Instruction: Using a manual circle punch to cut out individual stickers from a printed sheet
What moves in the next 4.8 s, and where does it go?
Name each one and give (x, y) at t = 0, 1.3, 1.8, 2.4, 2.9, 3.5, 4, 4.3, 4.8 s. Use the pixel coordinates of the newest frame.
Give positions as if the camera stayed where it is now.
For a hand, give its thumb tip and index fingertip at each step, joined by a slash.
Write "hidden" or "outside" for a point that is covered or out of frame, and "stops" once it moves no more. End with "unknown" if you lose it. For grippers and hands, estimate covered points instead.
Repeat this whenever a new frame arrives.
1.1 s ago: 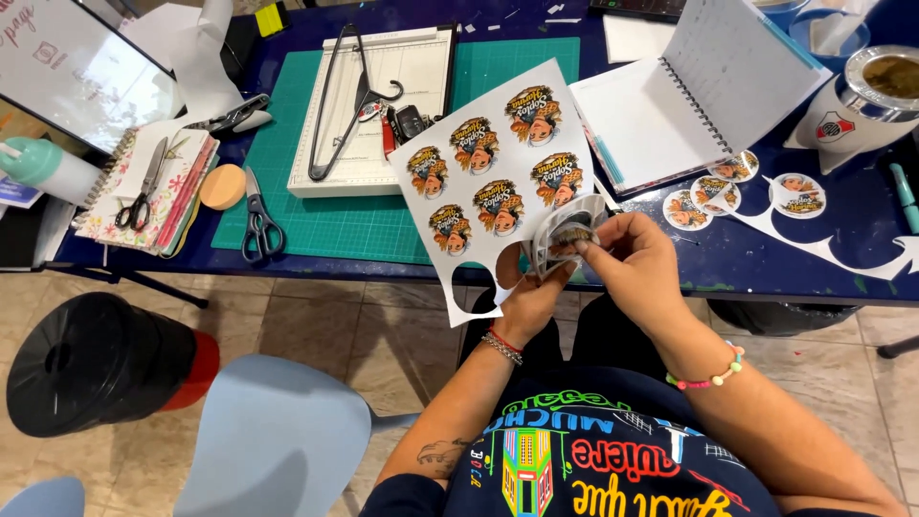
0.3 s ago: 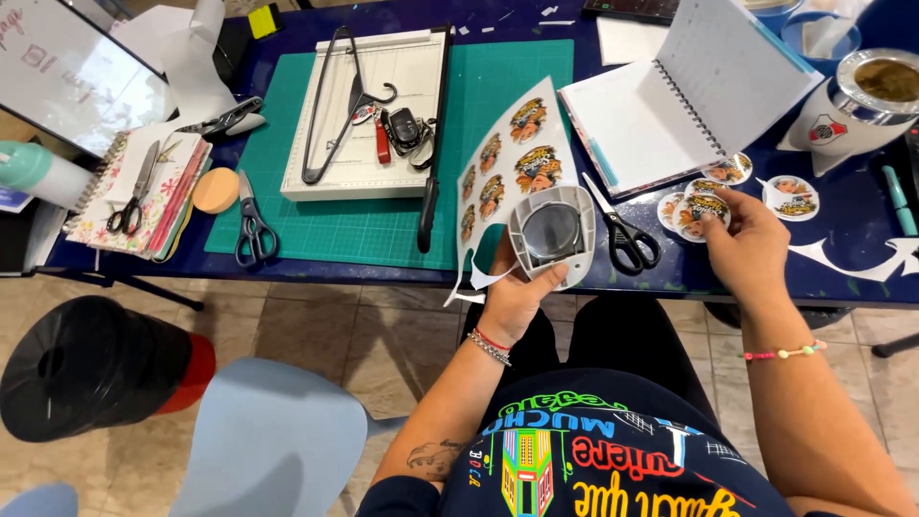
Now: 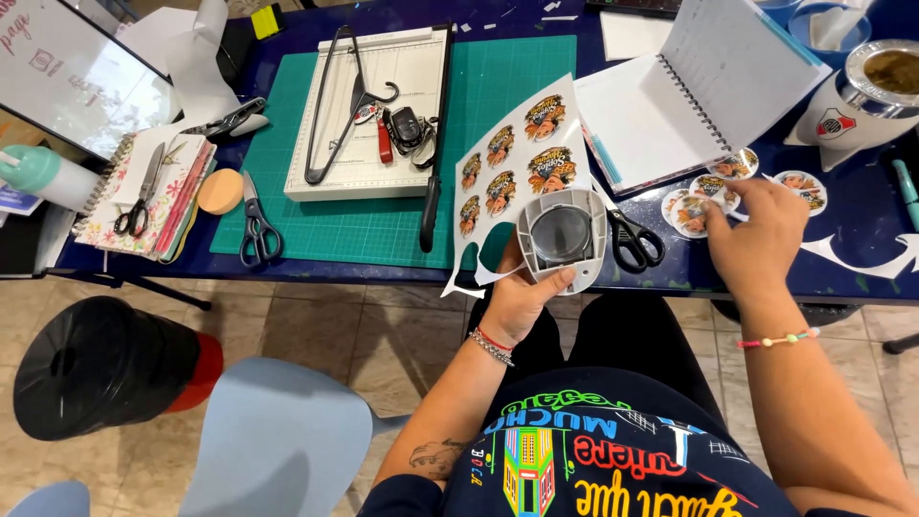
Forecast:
printed sticker sheet: (517, 175) (482, 211) (485, 205) (482, 174) (490, 142) (489, 100) (482, 100) (499, 118) (501, 135)
gray and white circle punch: (561, 238) (571, 258) (549, 222) (546, 214) (563, 200) (587, 170) (575, 166) (577, 182) (580, 197)
left hand: (569, 272)/(540, 218) (547, 276)/(509, 283) (538, 251)/(510, 272) (525, 221)/(491, 256) (533, 189)/(489, 218) (548, 159)/(493, 206) (539, 158)/(498, 195) (562, 171)/(509, 185) (565, 191)/(514, 199)
right hand: (711, 200)/(728, 183) (569, 266)/(592, 213) (547, 239)/(570, 199) (556, 227)/(573, 189) (584, 217)/(602, 186) (612, 197)/(629, 156) (587, 178)/(599, 166) (572, 189)/(589, 189) (574, 189)/(582, 209)

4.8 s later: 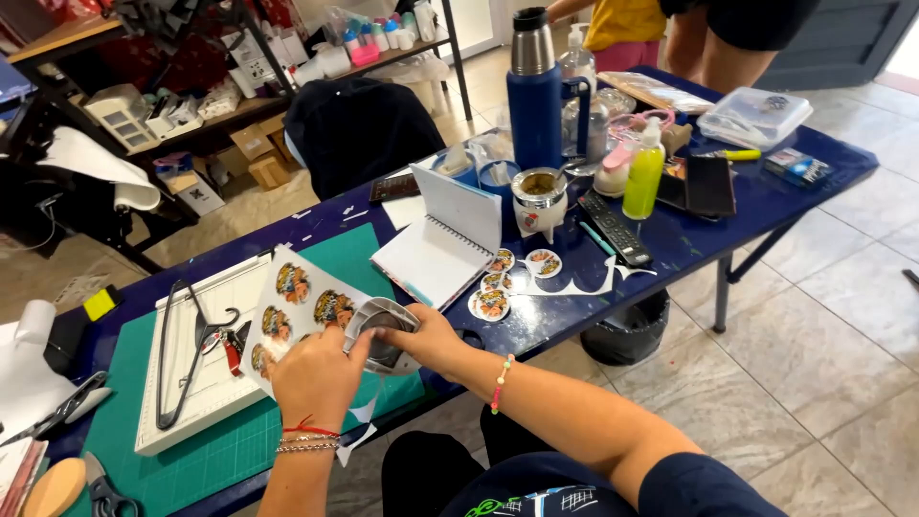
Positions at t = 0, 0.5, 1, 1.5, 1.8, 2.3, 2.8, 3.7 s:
printed sticker sheet: (304, 316) (305, 317) (327, 311) (310, 329) (302, 340) stops
gray and white circle punch: (383, 332) (380, 328) (389, 332) (378, 336) (366, 339) (361, 332) stops
left hand: (370, 332)/(337, 355) (372, 361)/(358, 390) (391, 384)/(377, 385) (390, 395)/(362, 381) (384, 392)/(353, 370) (387, 387)/(354, 362) (398, 390)/(359, 359) (400, 394)/(365, 366)
right hand: (374, 329)/(390, 339) (375, 324)/(381, 318) (391, 323)/(391, 307) (390, 330)/(389, 319) (386, 337)/(384, 326) (382, 342)/(382, 327) (384, 345)/(388, 328) (385, 343)/(394, 321)

